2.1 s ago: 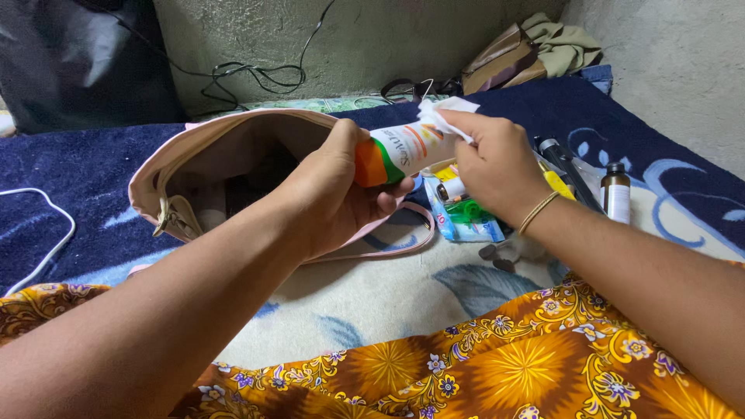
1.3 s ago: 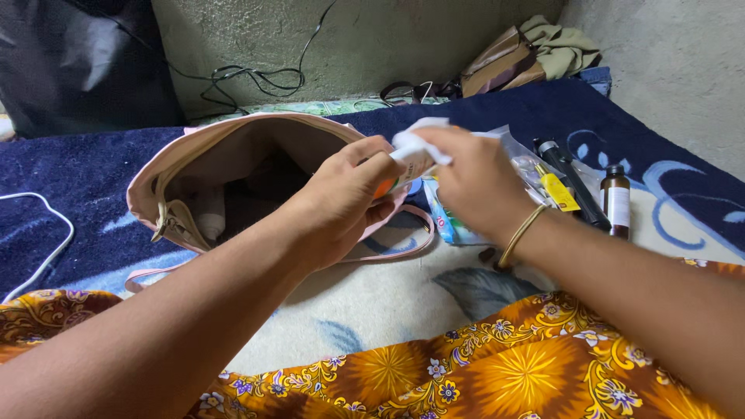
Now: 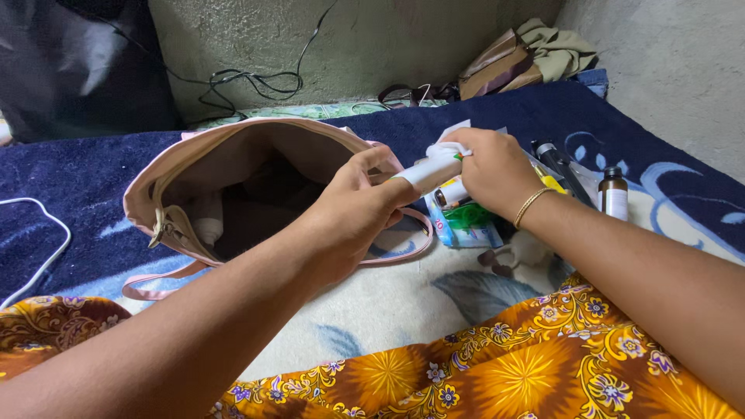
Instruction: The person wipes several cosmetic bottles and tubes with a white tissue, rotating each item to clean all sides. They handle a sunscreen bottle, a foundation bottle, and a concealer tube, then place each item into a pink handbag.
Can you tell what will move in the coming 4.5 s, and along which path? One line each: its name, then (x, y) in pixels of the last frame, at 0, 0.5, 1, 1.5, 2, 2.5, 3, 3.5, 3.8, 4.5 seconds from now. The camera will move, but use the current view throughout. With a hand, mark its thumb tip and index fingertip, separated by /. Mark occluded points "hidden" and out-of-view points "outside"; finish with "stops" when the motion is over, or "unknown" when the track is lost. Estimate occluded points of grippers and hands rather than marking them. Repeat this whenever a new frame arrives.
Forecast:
white lotion bottle with orange cap: (424, 176) (416, 169) (428, 166) (404, 154) (415, 165) (389, 154) (408, 163) (409, 154) (421, 161) (422, 153)
white tissue: (449, 143) (399, 157) (477, 139) (387, 156) (433, 137) (377, 153) (429, 118) (425, 110) (454, 110) (462, 89)
left hand: (420, 185)/(410, 167) (405, 185)/(388, 151) (399, 162)/(400, 169) (372, 151)/(402, 154) (386, 178)/(423, 184) (374, 156)/(401, 159) (373, 170)/(406, 187) (394, 156)/(406, 181) (392, 170)/(428, 188) (394, 162)/(431, 182)
right hand: (466, 153)/(441, 142) (424, 178)/(397, 160) (476, 140)/(455, 123) (416, 202)/(374, 149) (441, 173)/(413, 142) (392, 187)/(365, 160) (432, 133)/(418, 127) (439, 137)/(417, 117) (454, 124)/(439, 111) (477, 120)/(443, 101)

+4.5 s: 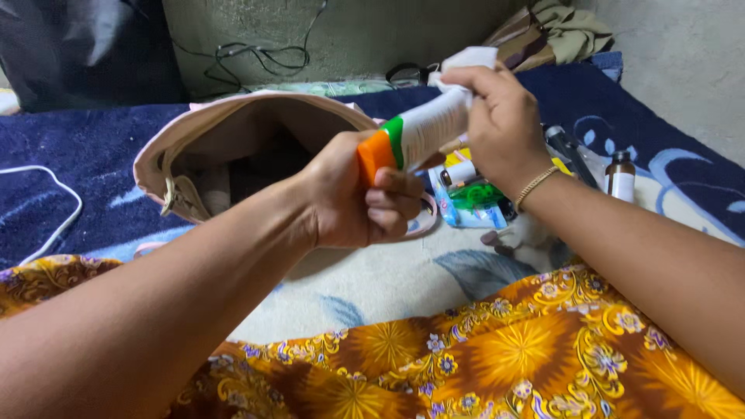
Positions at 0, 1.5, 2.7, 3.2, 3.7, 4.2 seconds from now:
white lotion bottle with orange cap: (426, 129) (436, 102) (409, 137) (416, 147) (419, 138) (415, 137)
white tissue: (468, 66) (473, 95) (387, 132) (445, 110) (435, 99) (417, 116)
left hand: (398, 139)/(434, 159) (356, 100)/(405, 165) (373, 127)/(400, 144) (396, 144)/(416, 150) (401, 166)/(396, 139) (407, 172)/(398, 141)
right hand: (482, 98)/(448, 79) (429, 139)/(435, 122) (407, 156)/(380, 117) (444, 125)/(440, 137) (445, 115)/(429, 100) (420, 140)/(408, 125)

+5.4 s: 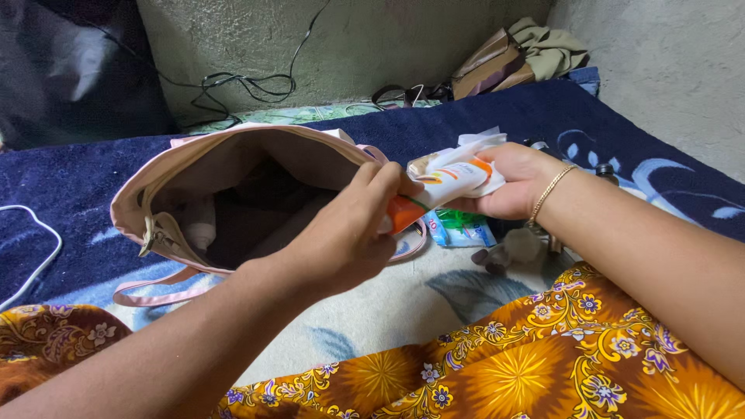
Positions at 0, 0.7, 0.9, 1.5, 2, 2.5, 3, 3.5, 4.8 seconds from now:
white lotion bottle with orange cap: (440, 186) (435, 173) (421, 162) (423, 162) (426, 169) (422, 183) (423, 192) (418, 180) (434, 167)
white tissue: (480, 156) (474, 152) (449, 168) (445, 179) (449, 177) (466, 166) (461, 177) (455, 151) (473, 108)
left hand: (391, 235)/(411, 192) (417, 200)/(411, 208) (412, 189)/(401, 206) (408, 178)/(401, 216) (415, 200)/(389, 214) (409, 210)/(389, 239) (420, 217)/(394, 196) (396, 193)/(392, 203) (403, 194)/(394, 187)
right hand: (465, 156)/(438, 159) (482, 113)/(430, 128) (457, 114)/(395, 140) (447, 130)/(411, 138) (455, 119)/(409, 131) (466, 125)/(441, 133) (466, 129)/(435, 145) (461, 133)/(447, 130) (494, 100)/(449, 103)

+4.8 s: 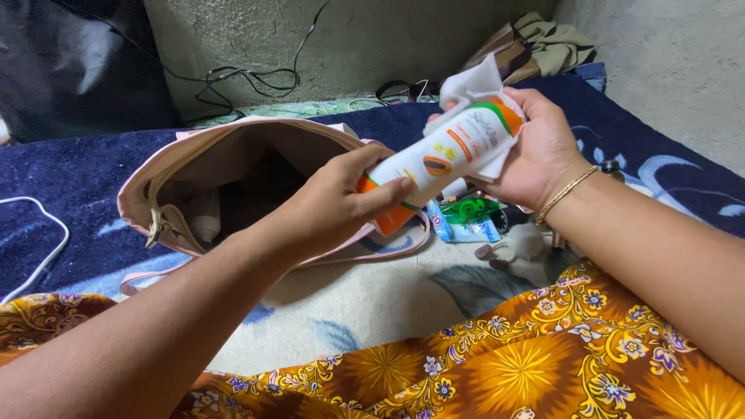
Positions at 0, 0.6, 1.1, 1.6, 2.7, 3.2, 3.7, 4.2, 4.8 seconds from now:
white lotion bottle with orange cap: (440, 162) (424, 146) (435, 169) (454, 170) (427, 171) (371, 178) (405, 167) (393, 157) (390, 156)
white tissue: (480, 102) (432, 170) (457, 170) (476, 154) (439, 129) (380, 163) (455, 142) (463, 162) (473, 144)
left hand: (409, 189)/(400, 182) (414, 179)/(391, 185) (432, 200)/(395, 193) (435, 180)/(436, 237) (378, 154)/(357, 127) (375, 173)/(372, 165) (382, 164)/(346, 126) (373, 163)/(342, 120) (375, 154)/(342, 106)
right hand: (501, 95)/(455, 97) (443, 120)/(406, 124) (460, 122)/(429, 133) (481, 103)/(434, 137) (446, 144)/(422, 175) (379, 204)/(371, 157) (456, 140)/(436, 155) (443, 145)/(429, 147) (466, 146)/(460, 139)

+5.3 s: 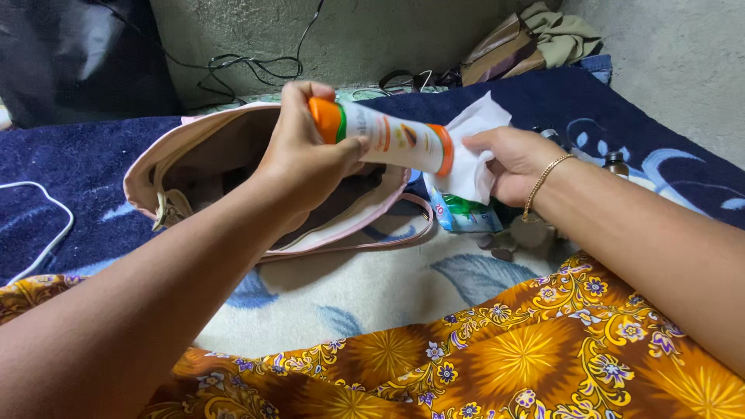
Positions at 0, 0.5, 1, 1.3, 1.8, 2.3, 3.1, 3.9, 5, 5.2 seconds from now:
white lotion bottle with orange cap: (387, 137) (393, 138) (403, 150) (384, 143) (389, 149) (369, 138) (374, 139) (395, 151) (374, 106) (373, 128)
white tissue: (471, 148) (476, 146) (487, 139) (470, 161) (472, 159) (395, 149) (398, 135) (442, 125) (392, 115) (370, 113)
left hand: (369, 141)/(333, 98) (375, 144)/(339, 93) (382, 156)/(352, 111) (368, 144)/(335, 103) (373, 150)/(339, 106) (364, 153)/(328, 107) (373, 161)/(353, 108) (363, 146)/(341, 97) (365, 141)/(368, 110) (360, 115)/(391, 110)
right hand: (464, 140)/(455, 136) (467, 143)/(457, 140) (478, 136)/(469, 129) (462, 155)/(452, 149) (461, 156)/(447, 146) (423, 189)/(389, 154) (433, 163)/(401, 122) (439, 129)/(424, 161) (376, 163)/(384, 112) (384, 164)/(372, 112)

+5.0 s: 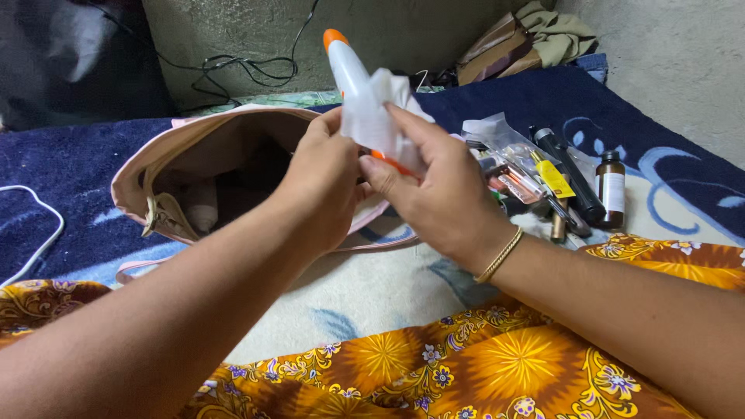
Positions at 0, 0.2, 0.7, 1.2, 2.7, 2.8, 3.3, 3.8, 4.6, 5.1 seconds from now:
white lotion bottle with orange cap: (365, 107) (365, 129) (394, 159) (384, 156) (408, 162) (415, 167) (416, 164) (426, 163) (407, 151) (407, 158)
white tissue: (383, 116) (360, 114) (408, 101) (385, 139) (422, 97) (444, 99) (464, 132) (478, 131) (474, 118) (469, 117)
left hand: (356, 142)/(360, 110) (351, 116)/(382, 111) (376, 131)/(404, 150) (371, 126)/(402, 133) (402, 147)/(423, 132) (410, 156)/(423, 144) (406, 144)/(419, 157) (408, 141)/(411, 166) (392, 131)/(398, 154) (394, 145)/(393, 159)
right hand: (367, 165)/(375, 113) (374, 166)/(363, 113) (424, 129)/(409, 101) (395, 138)/(381, 117) (423, 106)/(419, 99) (440, 95)/(438, 96) (465, 87)/(438, 96) (482, 83)/(455, 89) (471, 76)/(457, 76) (472, 86)/(459, 83)

